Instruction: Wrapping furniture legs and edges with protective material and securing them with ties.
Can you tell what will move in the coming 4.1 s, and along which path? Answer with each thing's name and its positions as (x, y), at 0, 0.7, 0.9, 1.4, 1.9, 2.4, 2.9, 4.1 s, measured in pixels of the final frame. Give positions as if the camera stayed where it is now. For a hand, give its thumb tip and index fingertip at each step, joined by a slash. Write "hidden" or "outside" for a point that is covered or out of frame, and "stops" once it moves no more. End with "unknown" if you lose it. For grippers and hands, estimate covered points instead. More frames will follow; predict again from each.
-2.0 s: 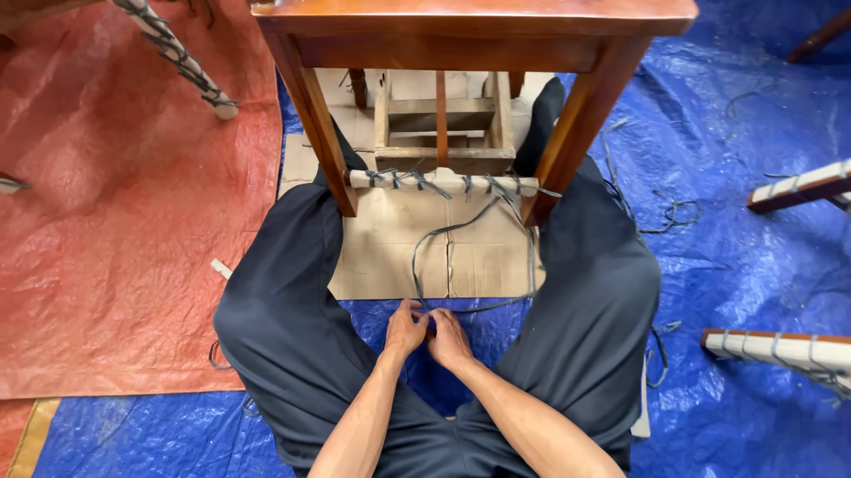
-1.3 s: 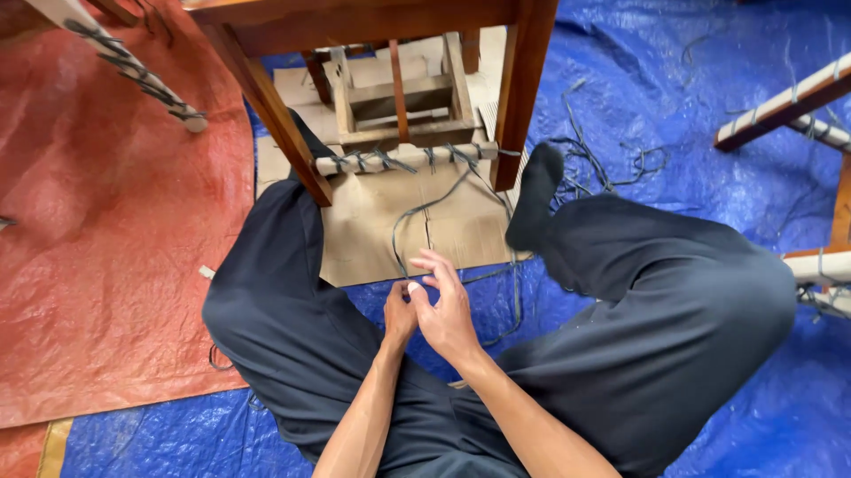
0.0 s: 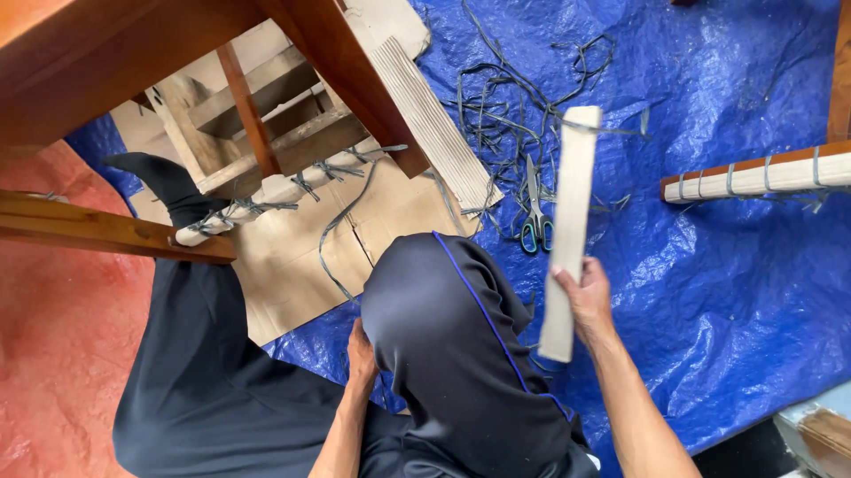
folded cardboard strip: (569, 232) (500, 202) (452, 187) (374, 117) (346, 53) (338, 61) (342, 55) (345, 47)
left hand: (382, 327)/(373, 321) (350, 261)/(345, 251) (344, 207)/(342, 187) (356, 92)/(348, 95) (318, 33)/(288, 56) (309, 36)/(278, 46) (345, 32)/(248, 13) (362, 42)/(274, 6)
right hand: (557, 269)/(569, 263) (519, 288)/(537, 279) (504, 270)/(514, 260) (437, 190)/(452, 171) (396, 142)/(413, 101) (404, 113)/(409, 108) (400, 115)/(405, 97) (551, 102)/(558, 93)

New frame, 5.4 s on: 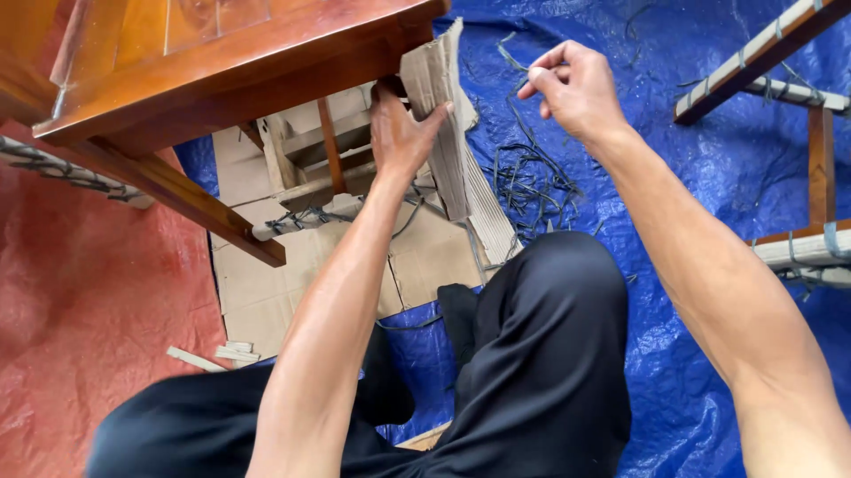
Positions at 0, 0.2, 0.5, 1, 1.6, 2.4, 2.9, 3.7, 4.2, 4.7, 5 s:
folded cardboard strip: (441, 122) (447, 127) (435, 120) (401, 187) (424, 123) (439, 143) (437, 142) (439, 146) stops
short gray tie strip: (611, 140) (611, 140) (611, 140) (598, 118) (541, 87) (449, 95) (446, 100) hidden hidden hidden (392, 109)
left hand: (452, 107)/(395, 86) (456, 111)/(399, 85) (448, 111)/(400, 83) (418, 192)/(408, 178) (442, 122)/(402, 101) (446, 133)/(406, 99) (436, 113)/(406, 118) (395, 116)/(401, 106) (412, 88)/(429, 97) (388, 106)/(385, 98) (375, 131)/(371, 121)
right hand: (533, 75)/(535, 74) (513, 73)/(516, 74) (565, 154)/(566, 151) (601, 109)/(605, 112) (541, 87)/(540, 94) (455, 97)/(450, 94) (454, 100)/(448, 96) (429, 108)/(434, 98) (429, 111)/(432, 97) (427, 112)/(446, 106) (427, 112)/(453, 106)

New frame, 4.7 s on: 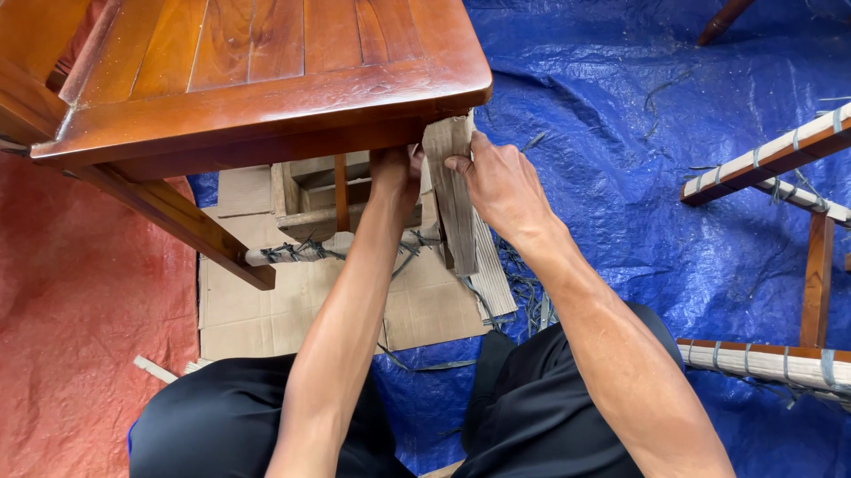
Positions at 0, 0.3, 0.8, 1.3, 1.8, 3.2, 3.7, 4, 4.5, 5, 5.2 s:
short gray tie strip: hidden (416, 149) (451, 157) (447, 148) (441, 158) (456, 149) (446, 153) (442, 161) (443, 165) (450, 156) (446, 149)
left hand: (405, 135)/(403, 126) (393, 165)/(390, 153) (447, 163)/(445, 150) (448, 163)/(450, 148) (444, 186)/(456, 168) (441, 161)/(431, 137) (444, 176)/(425, 171) (433, 164)/(421, 163) (435, 169)/(419, 144) (453, 180)/(436, 143) (447, 158)/(432, 150)
right hand: (452, 158)/(471, 154) (451, 158)/(477, 155) (462, 159)/(477, 161) (469, 169)/(468, 159) (457, 179)/(459, 180) (453, 158)/(447, 149) (449, 157)/(444, 159) (451, 162)/(446, 159) (453, 173)/(452, 166) (459, 154)/(459, 160) (449, 150)/(448, 155)

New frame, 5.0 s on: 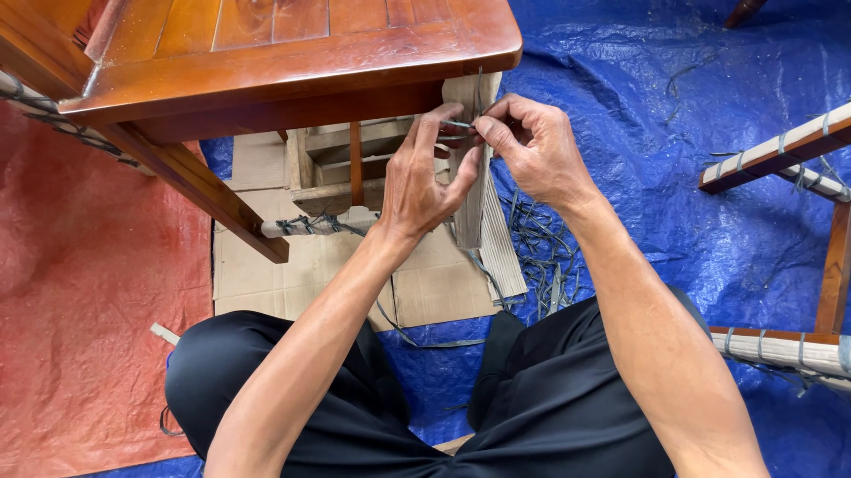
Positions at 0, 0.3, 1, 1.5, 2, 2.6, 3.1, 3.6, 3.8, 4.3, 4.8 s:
left hand: (472, 149)/(457, 110) (468, 125)/(452, 117) (441, 126)/(451, 107) (449, 113)/(441, 125) (452, 113)/(455, 128) (426, 117)/(435, 133) (412, 120)/(425, 123) (464, 132)/(456, 132) (462, 117)/(453, 118) (440, 127)/(438, 119) (446, 134)/(444, 131)
right hand: (479, 123)/(478, 129) (469, 119)/(467, 125) (471, 122)/(476, 122) (465, 128)/(466, 120) (464, 126)/(470, 124) (499, 118)/(507, 126) (488, 117)/(495, 122) (468, 115)/(468, 109) (464, 132)/(460, 117) (466, 110)/(468, 108) (470, 108)/(468, 107)

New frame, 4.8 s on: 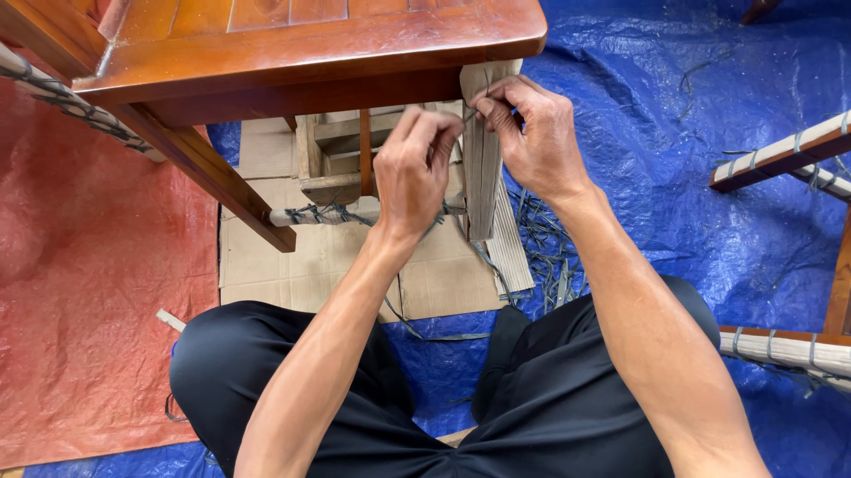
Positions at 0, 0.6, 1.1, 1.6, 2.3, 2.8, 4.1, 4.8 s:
left hand: (457, 125)/(455, 122) (469, 119)/(474, 99) (476, 110)/(467, 103) (475, 96)/(475, 105) (473, 99)/(476, 106) (476, 99)/(478, 108) (451, 108)/(457, 118) (413, 220)/(420, 220)
right hand: (482, 99)/(479, 98) (479, 115)/(484, 108) (486, 104)/(492, 93) (492, 106)/(495, 104) (487, 111)/(494, 110) (487, 114)/(493, 113) (520, 110)/(534, 93) (537, 260)/(556, 256)

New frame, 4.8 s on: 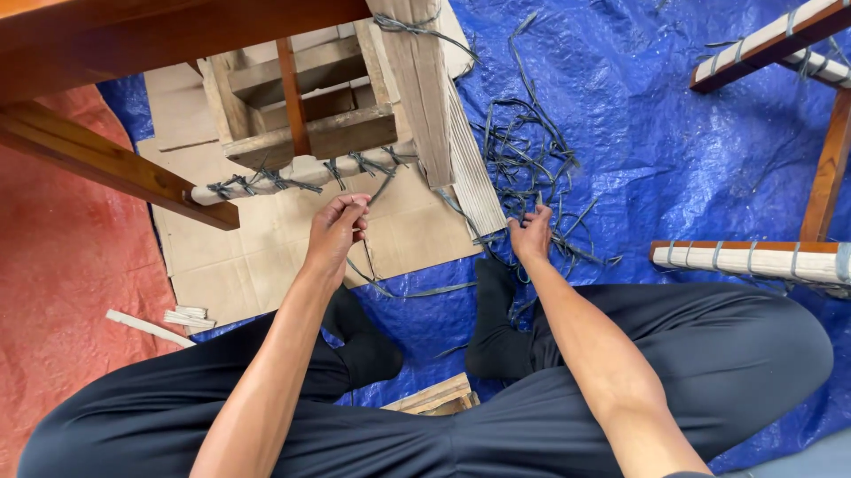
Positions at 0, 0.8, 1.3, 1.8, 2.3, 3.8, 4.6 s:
long gray tie strip: (537, 206) (555, 141) (506, 296) (490, 322) stops
dark gray tie strip: hidden hidden hidden hidden (511, 158) (370, 85) (480, 230)
left hand: (361, 203)/(370, 201) (410, 200)/(416, 196) (415, 298)/(426, 278) (418, 311)/(423, 300) (415, 297)/(421, 287) (354, 103)/(351, 115) (462, 236)/(466, 201)
right hand: (512, 217)/(531, 210) (575, 73)/(554, 89) (458, 224)/(459, 222) (514, 229)/(516, 214) (518, 159)/(511, 153) (473, 133)/(472, 133) (496, 226)/(500, 230)

